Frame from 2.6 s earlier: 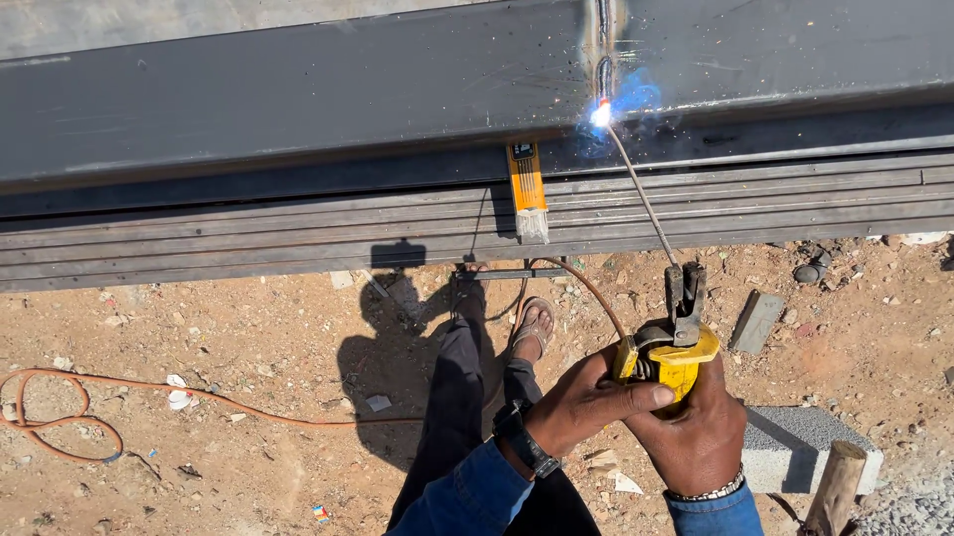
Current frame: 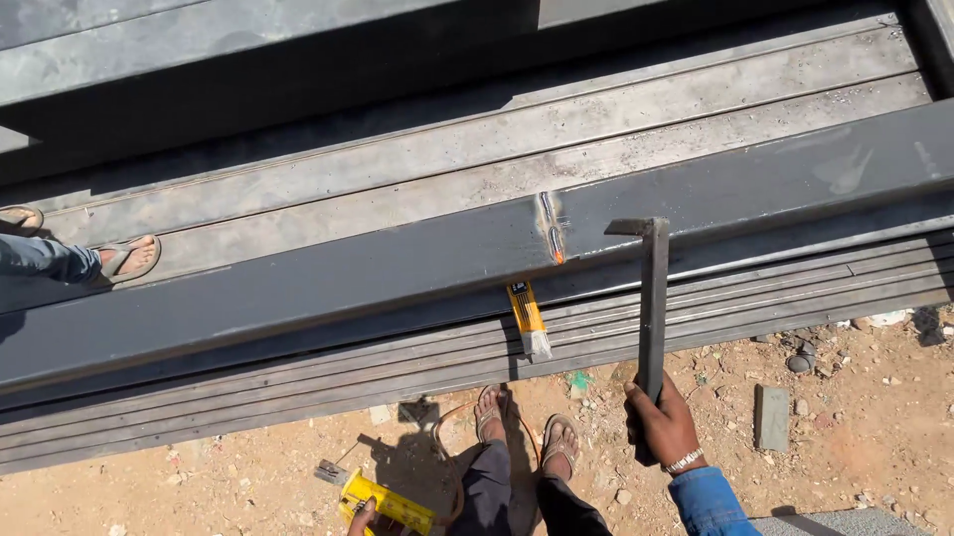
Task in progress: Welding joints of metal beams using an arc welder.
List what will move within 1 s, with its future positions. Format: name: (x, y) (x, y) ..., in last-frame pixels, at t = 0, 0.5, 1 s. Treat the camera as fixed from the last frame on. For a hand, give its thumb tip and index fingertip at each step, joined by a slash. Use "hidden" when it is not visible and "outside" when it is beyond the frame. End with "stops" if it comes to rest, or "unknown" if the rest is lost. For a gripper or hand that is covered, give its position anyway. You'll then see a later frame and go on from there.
L-shaped steel chipping hammer: (653, 328) (616, 227) (578, 258)
right hand: (631, 386)/(636, 389) (585, 297)/(596, 311) (570, 312)/(587, 317)

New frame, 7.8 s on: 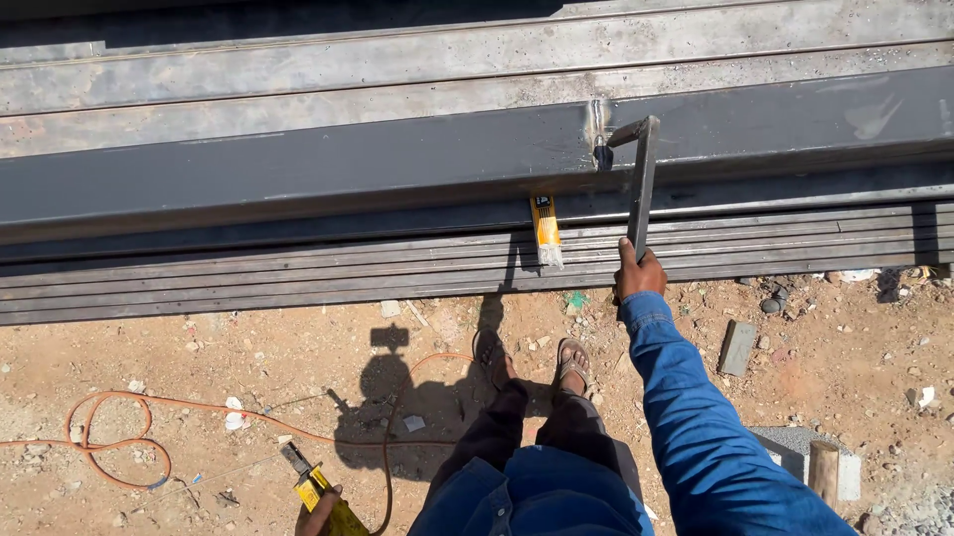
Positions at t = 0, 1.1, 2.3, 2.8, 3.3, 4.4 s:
yellow electrode holder with welding rod: (320, 496) hidden hidden hidden (645, 272) (677, 324)
L-shaped steel chipping hammer: (641, 201) (623, 219) hidden hidden (747, 190) (747, 190)
right hand: (624, 245)/(625, 264) (606, 251)/(616, 260) unknown

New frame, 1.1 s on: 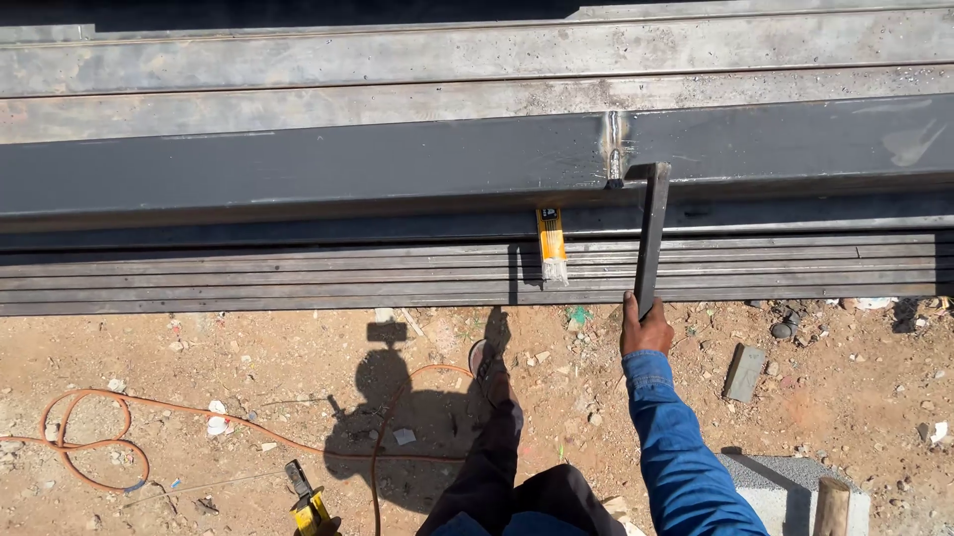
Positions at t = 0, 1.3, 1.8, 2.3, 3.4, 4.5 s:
yellow electrode holder with welding rod: hidden hidden hidden (677, 326) (709, 386) (703, 339)
L-shaped steel chipping hammer: (650, 250) hidden hidden (796, 233) stops

